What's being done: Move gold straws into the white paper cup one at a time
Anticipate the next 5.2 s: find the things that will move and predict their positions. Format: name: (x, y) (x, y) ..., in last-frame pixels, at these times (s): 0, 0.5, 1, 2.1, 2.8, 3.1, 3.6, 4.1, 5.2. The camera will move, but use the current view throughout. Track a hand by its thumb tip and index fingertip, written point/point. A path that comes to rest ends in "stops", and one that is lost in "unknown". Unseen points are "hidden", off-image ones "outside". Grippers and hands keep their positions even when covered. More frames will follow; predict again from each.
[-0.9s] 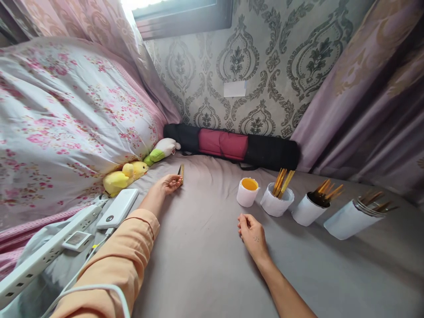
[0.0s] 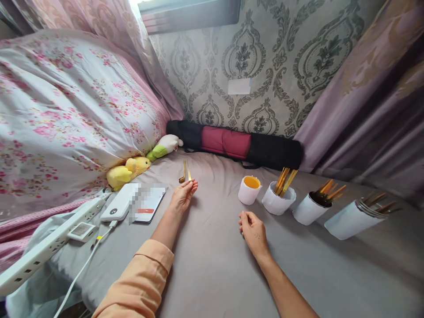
gold spoon-shaped straw: (189, 176) (206, 187) (212, 195) (221, 193) (237, 203) (242, 209) (245, 211) stops
left hand: (194, 183)/(194, 180) (211, 201)/(210, 196) (221, 210)/(222, 204) (223, 219)/(228, 215) (222, 227)/(231, 219) (223, 228)/(233, 221) (224, 229)/(233, 224) (225, 228)/(233, 224) (236, 233)/(236, 224)
right hand: (242, 213)/(239, 218) (242, 212)/(239, 218) (243, 212)/(239, 218) (242, 215)/(238, 214) (241, 216)/(239, 211) (242, 217)/(240, 210) (243, 215)/(241, 209) (245, 214)/(241, 210) (247, 213)/(244, 207)

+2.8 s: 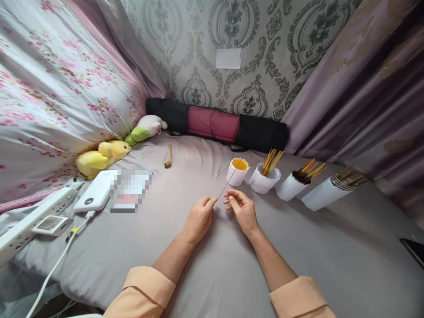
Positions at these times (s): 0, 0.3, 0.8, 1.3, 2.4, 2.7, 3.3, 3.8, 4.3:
gold spoon-shaped straw: (226, 185) (230, 190) (233, 192) (235, 193) (236, 192) (237, 193) (239, 193) stops
left hand: (211, 207)/(220, 200) (212, 209)/(222, 202) (213, 210)/(222, 204) (214, 209)/(222, 204) (225, 213)/(225, 204) (224, 213)/(227, 206) (225, 217)/(226, 208) (226, 220)/(227, 210) (227, 221)/(227, 211)
right hand: (230, 197)/(228, 192) (230, 198)/(229, 191) (232, 196)/(230, 190) (234, 194)/(230, 191) (235, 193)/(233, 188) (237, 193)/(234, 187) (240, 190)/(238, 184) (252, 180)/(250, 174) (254, 175)/(257, 168)

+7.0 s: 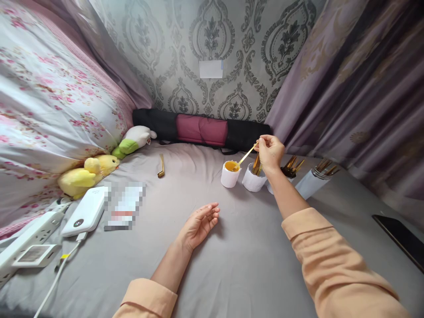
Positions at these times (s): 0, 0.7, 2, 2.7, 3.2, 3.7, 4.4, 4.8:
gold spoon-shaped straw: (246, 155) (237, 160) stops
right hand: (261, 138)/(260, 137) (243, 145)/(242, 144) (239, 150)/(235, 147) (241, 152)/(235, 146) (241, 151)/(236, 146) (247, 153)/(241, 147) (252, 164)/(247, 158) (250, 170)/(245, 165)

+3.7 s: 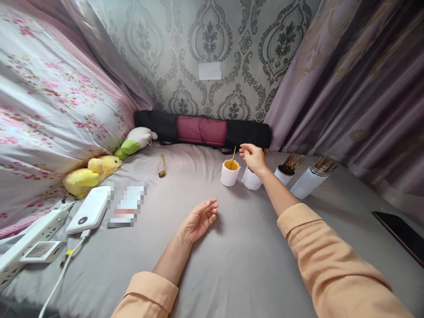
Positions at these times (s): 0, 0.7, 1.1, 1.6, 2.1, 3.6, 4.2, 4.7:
left hand: (210, 204)/(215, 201) (211, 205)/(215, 202) (211, 205)/(215, 202) (211, 205)/(215, 202) (212, 205)/(215, 201) (194, 187)/(193, 186) (171, 173)/(171, 174) (157, 173)/(157, 172)
right hand: (245, 151)/(240, 146) (251, 162)/(245, 156) (248, 168)/(244, 164) (242, 176)/(238, 173) (234, 186)/(230, 184) (227, 193)/(223, 192) stops

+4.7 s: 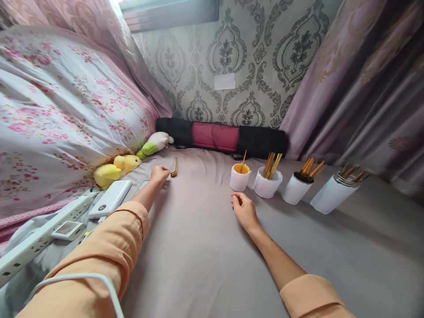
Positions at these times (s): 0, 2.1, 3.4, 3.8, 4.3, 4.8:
gold spoon-shaped straw: hidden (177, 164) (179, 163) (182, 165) (185, 168) (188, 170)
left hand: (170, 172)/(169, 172) (176, 173)/(176, 172) (183, 167)/(181, 167) (186, 171)/(185, 169) (190, 172)/(190, 171) (194, 176)/(193, 175)

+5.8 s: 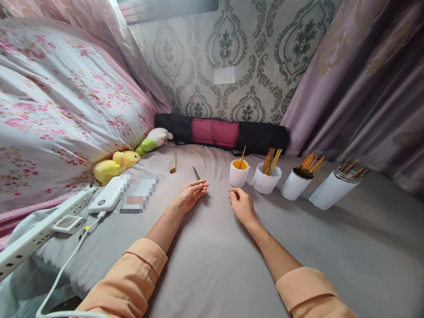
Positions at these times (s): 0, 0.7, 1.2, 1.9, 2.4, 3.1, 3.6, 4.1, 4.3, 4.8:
gold spoon-shaped straw: (197, 174) (202, 178) (207, 177) (218, 173) (224, 184) (231, 186) (232, 189) stops
left hand: (204, 186)/(206, 182) (212, 194)/(213, 190) (214, 199)/(217, 195) (211, 202)/(217, 196) (211, 203)/(218, 198) (210, 206)/(218, 199) (211, 207)/(218, 201) (212, 206)/(218, 203) (212, 204)/(218, 201) (215, 201)/(217, 199)

